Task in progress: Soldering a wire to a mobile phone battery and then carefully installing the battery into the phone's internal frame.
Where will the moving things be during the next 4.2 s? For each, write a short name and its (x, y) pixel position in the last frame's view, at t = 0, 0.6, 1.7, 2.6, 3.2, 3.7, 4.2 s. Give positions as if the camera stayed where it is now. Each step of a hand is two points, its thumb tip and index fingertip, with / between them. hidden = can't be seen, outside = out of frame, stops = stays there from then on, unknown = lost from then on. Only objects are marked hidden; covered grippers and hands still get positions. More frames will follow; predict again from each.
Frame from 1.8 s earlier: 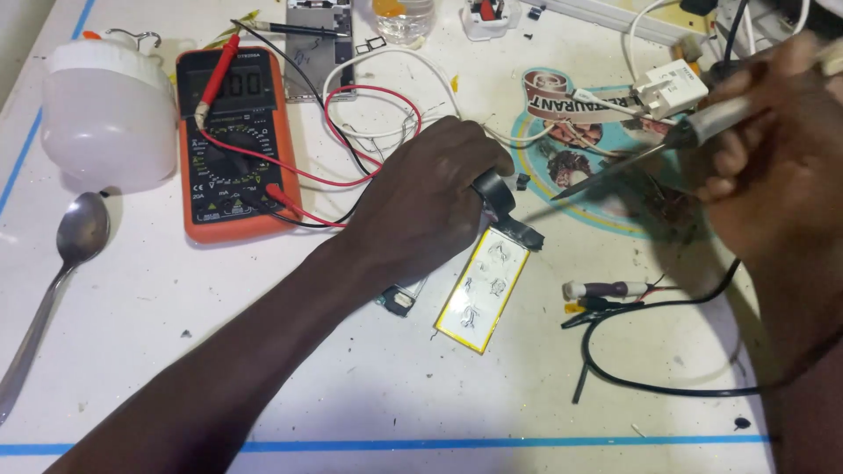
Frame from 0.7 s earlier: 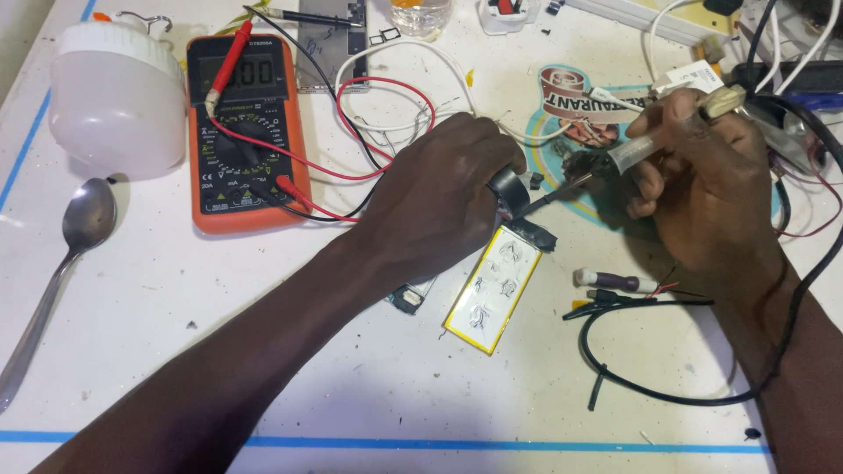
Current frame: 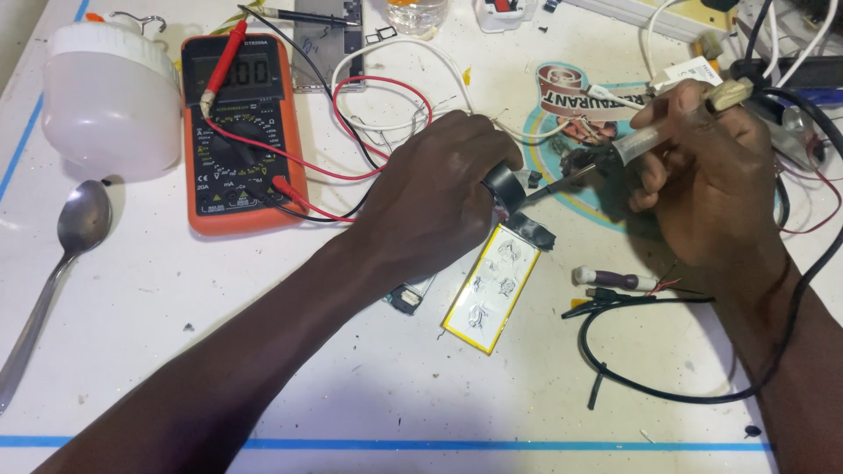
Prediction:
soldering iron: (637, 144) (677, 111) (670, 88) (645, 116) (675, 104) (630, 126) (636, 121)
yellow-edged phone battery: (493, 287) (493, 287) (588, 189) (576, 193) (557, 204) (550, 205) (531, 222)
roll of black electrical tape: (503, 188) (432, 123) (475, 105) stops
left hand: (464, 198)/(510, 175) (405, 128)/(440, 75) (592, 188)/(592, 184) (586, 191)/(569, 210) (572, 159)/(560, 183) (565, 158)/(561, 174) (560, 147)/(566, 154)
right hand: (683, 84)/(642, 129) (744, 60)/(689, 93) (677, 142)/(658, 69) (603, 175)/(645, 110) (641, 151)/(672, 92) (583, 187)/(617, 122) (584, 182)/(625, 119)

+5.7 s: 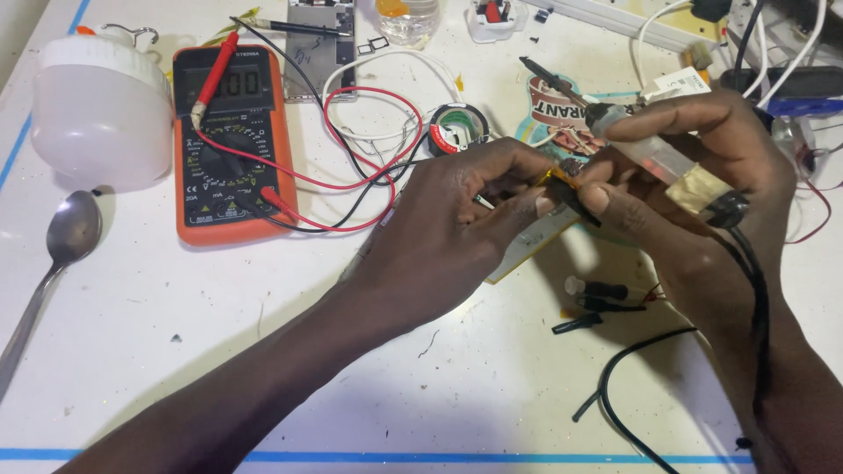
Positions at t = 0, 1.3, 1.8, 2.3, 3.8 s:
soldering iron: (639, 145) (585, 178) (613, 154) (624, 152) (604, 162)
yellow-edged phone battery: (535, 234) (508, 276) (522, 256) (528, 249) (532, 258)
left hand: (548, 195)/(565, 192) (515, 220)/(514, 230) (535, 193)/(538, 206) (528, 194)/(533, 194) (531, 181)/(522, 195)
right hand: (584, 186)/(619, 137) (550, 205)/(563, 167) (578, 181)/(597, 142) (588, 177)/(607, 139) (563, 209)/(588, 149)

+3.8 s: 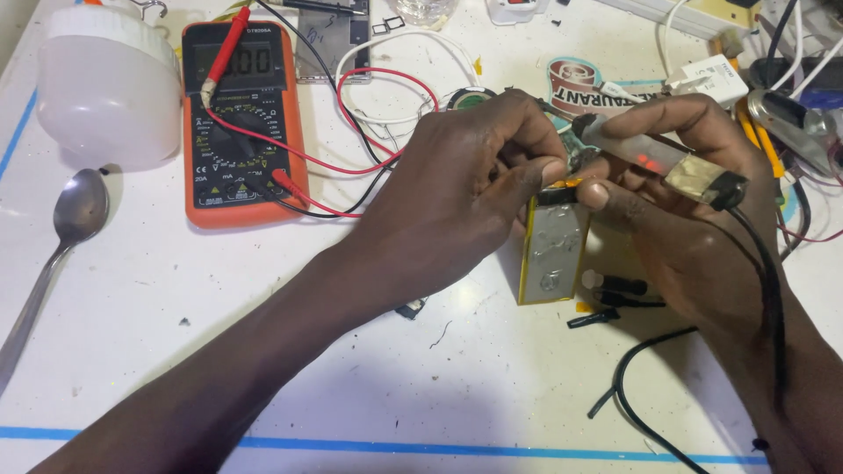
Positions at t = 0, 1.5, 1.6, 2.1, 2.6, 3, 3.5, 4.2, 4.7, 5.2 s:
soldering iron: (632, 147) (629, 146) (634, 144) (635, 157) (628, 154) (712, 121) (721, 132) (673, 149) (650, 142) (642, 149)
yellow-edged phone battery: (553, 246) (565, 249) (567, 252) (578, 266) (571, 258) (594, 217) (586, 188) (605, 197) (555, 185) (543, 205)
left hand: (560, 162)/(547, 179) (561, 183)/(556, 153) (560, 186)/(558, 156) (563, 206)/(561, 165) (555, 199)/(560, 155) (589, 163)/(592, 167) (585, 168)/(578, 182) (588, 174)/(559, 216) (605, 200)/(575, 160) (606, 205)/(588, 196)
right hand: (586, 196)/(616, 133) (584, 192)/(621, 133) (584, 192)/(622, 132) (587, 205)/(621, 145) (605, 186)/(623, 139) (648, 157)/(715, 114) (644, 172)/(696, 134) (606, 212)/(679, 149) (594, 210)/(650, 137) (584, 209)/(638, 144)

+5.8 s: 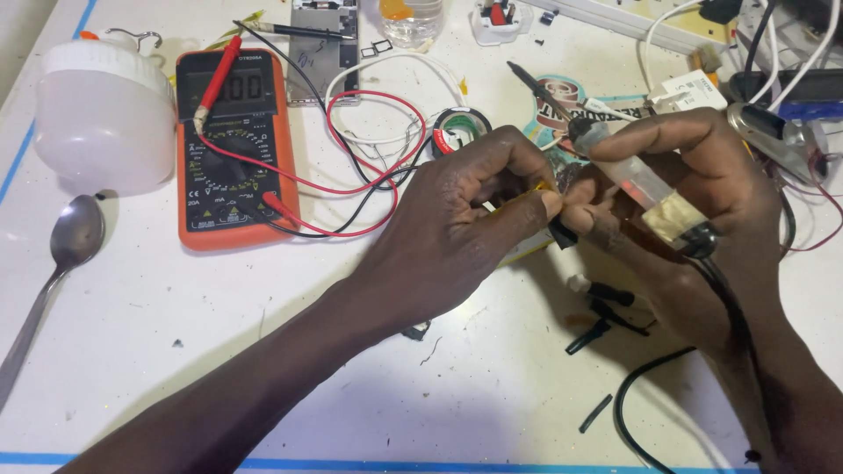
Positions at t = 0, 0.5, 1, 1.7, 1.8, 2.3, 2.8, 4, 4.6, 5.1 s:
soldering iron: (619, 161) (616, 163) (633, 157) (627, 164) (623, 160) (623, 151) (605, 164) (641, 165) (660, 155) (671, 144)
yellow-edged phone battery: (529, 237) (523, 248) (503, 246) (522, 242) (523, 245) (529, 241) (521, 220) (519, 245) (534, 192) (537, 224)
left hand: (549, 200)/(540, 209) (547, 182)/(545, 203) (514, 173)/(517, 196) (546, 212)/(531, 189) (553, 198)/(529, 191) (543, 177)/(534, 189) (549, 189)/(536, 196) (542, 192)/(544, 176) (558, 192)/(568, 139) (561, 226)/(581, 204)
right hand: (569, 212)/(608, 154) (570, 200)/(604, 151) (559, 217)/(619, 149) (566, 188)/(619, 150) (566, 186)/(620, 146) (584, 177)/(612, 138) (561, 215)/(600, 152) (577, 186)/(643, 157) (587, 192)/(664, 142) (599, 203)/(674, 133)

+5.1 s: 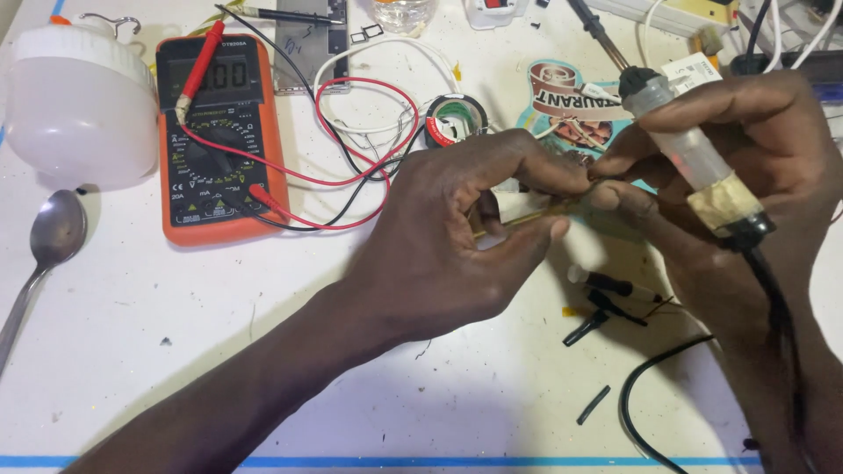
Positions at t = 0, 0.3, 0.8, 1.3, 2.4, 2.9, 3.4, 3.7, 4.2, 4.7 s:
soldering iron: (672, 129) (656, 135) (652, 118) (636, 146) (739, 132) (703, 146) (712, 141) (708, 143) (711, 145) (715, 147)
yellow-edged phone battery: (533, 215) (549, 228) (524, 225) (523, 233) (485, 242) (483, 247) (489, 247) (489, 246) (488, 242) (489, 239)
left hand: (558, 216)/(579, 193) (556, 227)/(567, 201) (548, 197)/(549, 175) (554, 194)/(540, 190) (499, 175)/(504, 185) (497, 176)/(499, 191) (501, 175)/(502, 184) (501, 175)/(502, 184) (496, 167)/(498, 180) (494, 165)/(496, 175)
right hand: (597, 191)/(675, 117) (594, 217)/(668, 131) (625, 173)/(638, 103) (568, 197)/(621, 131) (816, 101)/(745, 107) (762, 103)/(696, 125) (765, 98)/(713, 119) (765, 101)/(718, 120) (774, 108)/(723, 123) (782, 105)/(715, 125)

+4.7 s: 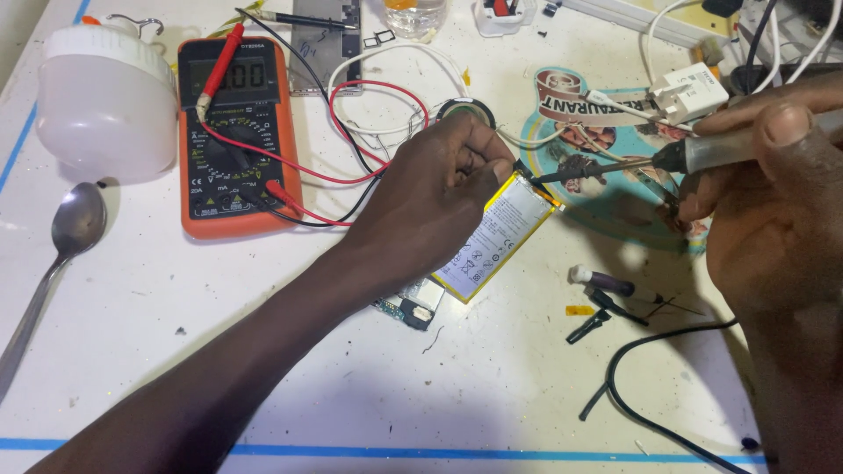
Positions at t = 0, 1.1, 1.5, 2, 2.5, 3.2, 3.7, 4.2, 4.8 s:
soldering iron: (718, 151) (625, 145) (639, 141) (629, 137) (631, 133) (618, 146) (658, 120) (708, 121) (661, 163)
yellow-edged phone battery: (498, 237) (525, 254) (534, 253) (537, 252) (529, 241) (523, 235) (556, 223) (568, 215) (547, 221)
left hand: (504, 166)/(506, 175) (536, 183)/(543, 193) (555, 212)/(550, 206) (559, 210)/(556, 199) (559, 198)/(552, 167) (548, 188)/(548, 173) (551, 192)/(548, 177) (570, 195)/(565, 184) (543, 185)/(541, 173)
right hand: (782, 112)/(718, 131) (566, 183)/(602, 135) (571, 177)/(618, 134) (583, 174)/(609, 127) (582, 195)/(609, 118) (558, 205)/(590, 138) (594, 181)/(639, 110) (602, 173)/(686, 107) (594, 195)/(609, 166)

